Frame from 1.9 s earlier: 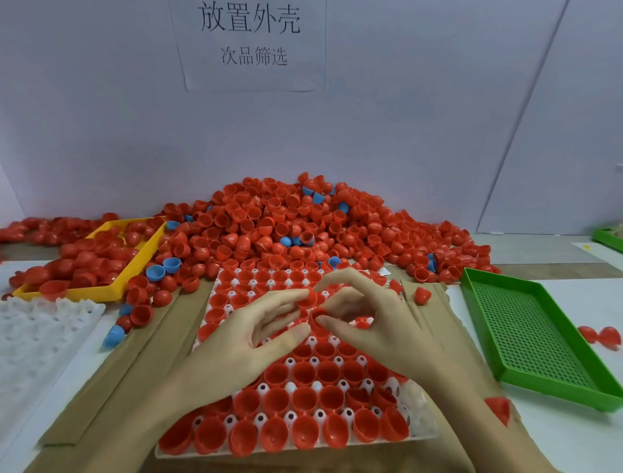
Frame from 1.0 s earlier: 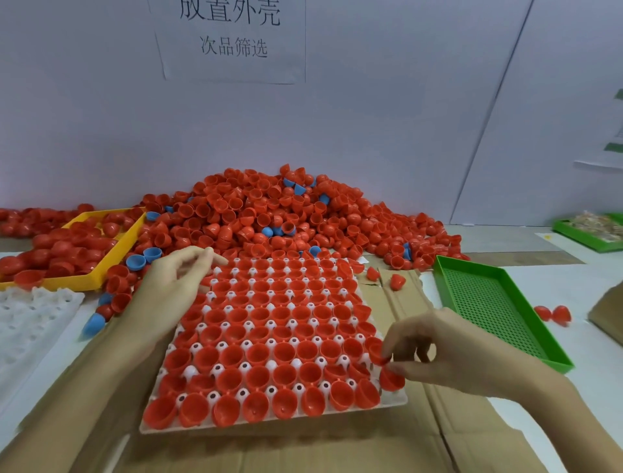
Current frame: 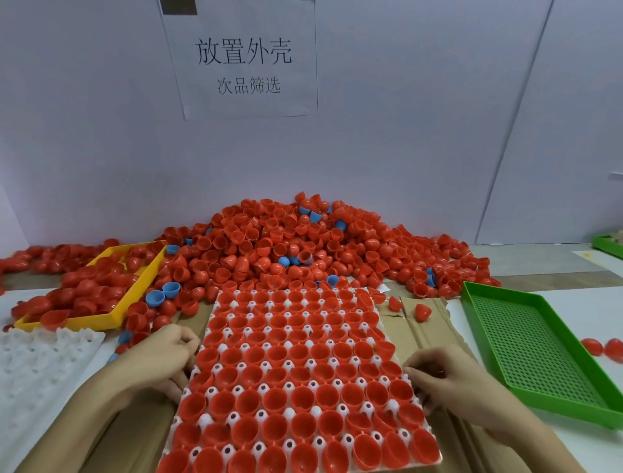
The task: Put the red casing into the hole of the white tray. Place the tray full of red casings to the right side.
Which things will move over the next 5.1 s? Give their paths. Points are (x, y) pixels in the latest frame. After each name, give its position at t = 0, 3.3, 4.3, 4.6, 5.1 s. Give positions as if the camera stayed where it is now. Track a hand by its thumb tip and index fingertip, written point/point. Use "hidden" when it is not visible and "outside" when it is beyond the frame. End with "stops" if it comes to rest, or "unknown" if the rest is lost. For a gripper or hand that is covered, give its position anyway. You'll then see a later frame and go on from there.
white tray filled with red casings: (297, 375) (415, 314) (548, 227) (561, 242) (579, 257)
right hand: (404, 371)/(401, 387) (493, 288)/(477, 283) (544, 268)/(530, 259) (562, 270)/(545, 267) (592, 278)/(571, 284)

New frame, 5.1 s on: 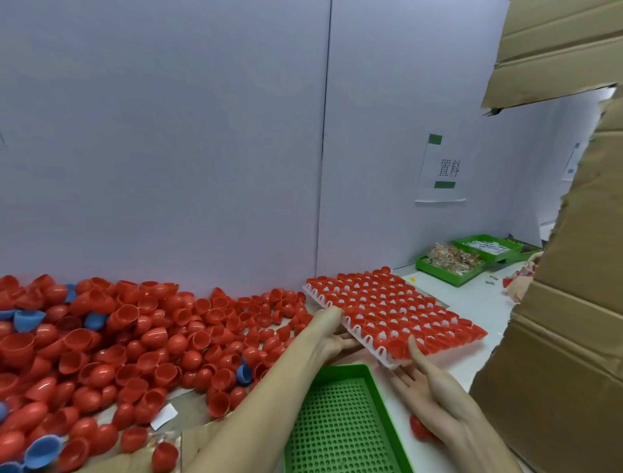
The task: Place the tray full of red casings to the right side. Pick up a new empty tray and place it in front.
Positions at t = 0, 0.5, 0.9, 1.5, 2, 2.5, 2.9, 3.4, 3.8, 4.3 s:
white tray filled with red casings: (391, 312) (397, 321) (308, 364) stops
left hand: (348, 321)/(353, 308) (343, 332)/(354, 339) (188, 398)/(212, 399) outside unknown
right hand: (405, 340)/(391, 342) (404, 363)/(400, 355) (390, 400)/(386, 381) outside/(49, 467) outside outside outside outside/(66, 458) outside outside

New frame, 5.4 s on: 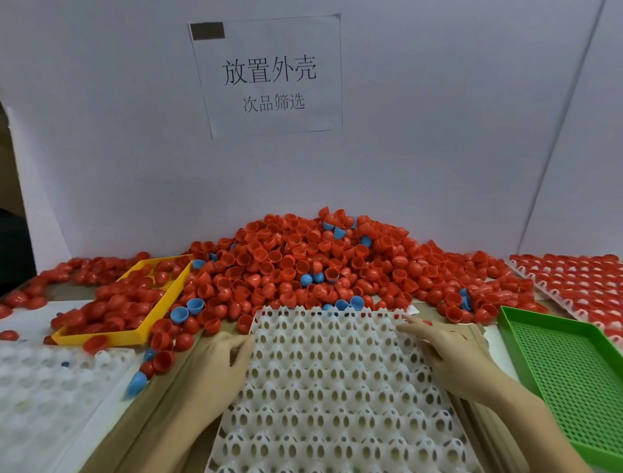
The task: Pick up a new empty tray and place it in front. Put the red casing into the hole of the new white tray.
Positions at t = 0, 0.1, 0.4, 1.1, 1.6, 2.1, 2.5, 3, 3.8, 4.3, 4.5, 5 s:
empty white tray: (339, 390) (338, 391) (341, 391) (341, 389) (325, 409) (339, 399) (340, 397) (345, 403) stops
red casing: hidden hidden hidden hidden (281, 317) (281, 317) (281, 317) (281, 317) (257, 317) (250, 324) (257, 322) (262, 330)
left hand: (252, 338)/(264, 344) (239, 344)/(250, 337) (246, 358)/(248, 355) (280, 357)/(268, 339) (306, 350)/(313, 335) (275, 388)/(258, 321) (285, 362)/(272, 328) (275, 332)/(272, 325) (261, 321)/(259, 307) (264, 324)/(260, 321) (262, 325)/(261, 320) (248, 327)/(264, 326)
right hand: (429, 347)/(396, 322) (435, 346)/(400, 320) (440, 331)/(414, 318) (439, 317)/(423, 316) (415, 328)/(405, 330) (410, 350)/(397, 325) (430, 312)/(424, 308) (379, 297)/(377, 290) (363, 331)/(344, 337) (376, 326)/(358, 334) stops

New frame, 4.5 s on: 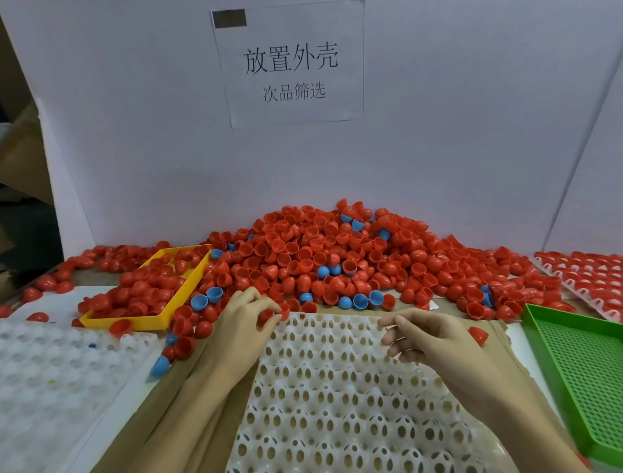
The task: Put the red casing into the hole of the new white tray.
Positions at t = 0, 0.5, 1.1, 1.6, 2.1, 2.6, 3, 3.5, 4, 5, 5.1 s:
blue casing: (368, 299) (368, 299) (368, 299) (368, 299) (383, 298) (350, 311) (328, 316) (306, 318) (300, 310) (293, 316) (293, 316)
red casing: (388, 302) (388, 302) (388, 302) (388, 302) (396, 303) (367, 321) (375, 314) (343, 294) hidden hidden hidden
left hand: (281, 315)/(280, 310) (267, 317)/(283, 316) (285, 316)/(291, 314) (278, 309)/(290, 302) (293, 316)/(295, 321) (356, 339)/(351, 294) (336, 328)/(326, 309) (316, 322)/(312, 304) (258, 281)/(262, 278) (256, 290)/(267, 295) (255, 290)/(266, 295)
right hand: (399, 318)/(380, 326) (402, 318)/(382, 325) (405, 316)/(385, 323) (403, 303)/(384, 289) (411, 292)/(396, 286) (377, 315)/(367, 295) (384, 315)/(374, 297) (363, 296)/(341, 282) (308, 307)/(307, 302) (330, 276)/(327, 276) (368, 272)/(357, 265)

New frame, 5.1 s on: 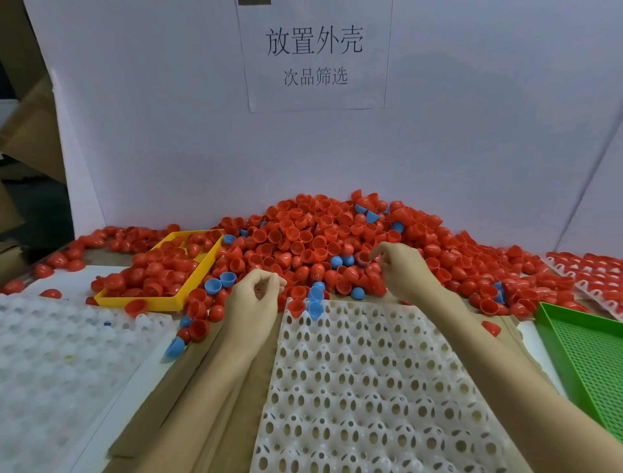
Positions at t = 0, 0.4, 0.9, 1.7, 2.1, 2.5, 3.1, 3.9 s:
red casing: hidden hidden hidden hidden (415, 296) (420, 288) (364, 310) (332, 303)
left hand: (274, 276)/(284, 281) (277, 277)/(287, 282) (310, 299)/(317, 295) (187, 279)/(173, 264) (267, 285)/(262, 273) (286, 294)/(287, 290) (289, 317)/(276, 315) (306, 312)/(319, 289)
right hand: (384, 263)/(372, 256) (379, 297)/(379, 281) (398, 286)/(391, 285) (419, 293)/(404, 297) (431, 300)/(415, 291) (410, 292)/(410, 292) (378, 317)/(376, 319) (339, 305)/(341, 312)

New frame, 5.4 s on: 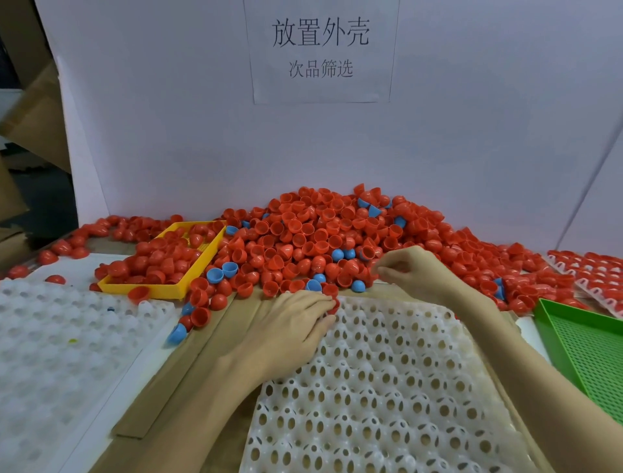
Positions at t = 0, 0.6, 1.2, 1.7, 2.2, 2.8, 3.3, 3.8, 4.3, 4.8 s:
red casing: hidden (431, 294) (441, 289) (369, 291) (354, 292) (340, 304) (350, 301) (352, 302) (358, 304) (358, 304)
red casing: hidden hidden hidden hidden hidden hidden (442, 287) (464, 298) (425, 284) (344, 277)
left hand: (331, 312)/(338, 294) (335, 317)/(345, 294) (341, 310)/(349, 288) (381, 313)/(370, 284) (340, 272)/(355, 292) (349, 307)/(347, 298) (354, 292)/(356, 286) (348, 295)/(358, 290) (372, 312)/(378, 292) (345, 290)/(347, 281)
right hand: (381, 267)/(371, 270) (444, 299)/(429, 293) (449, 284)/(444, 278) (382, 283)/(367, 279) (376, 296)/(360, 269) (361, 313)/(350, 289) (460, 287)/(444, 281) (481, 307)/(458, 288) (422, 293)/(423, 267) (380, 297)/(372, 276)

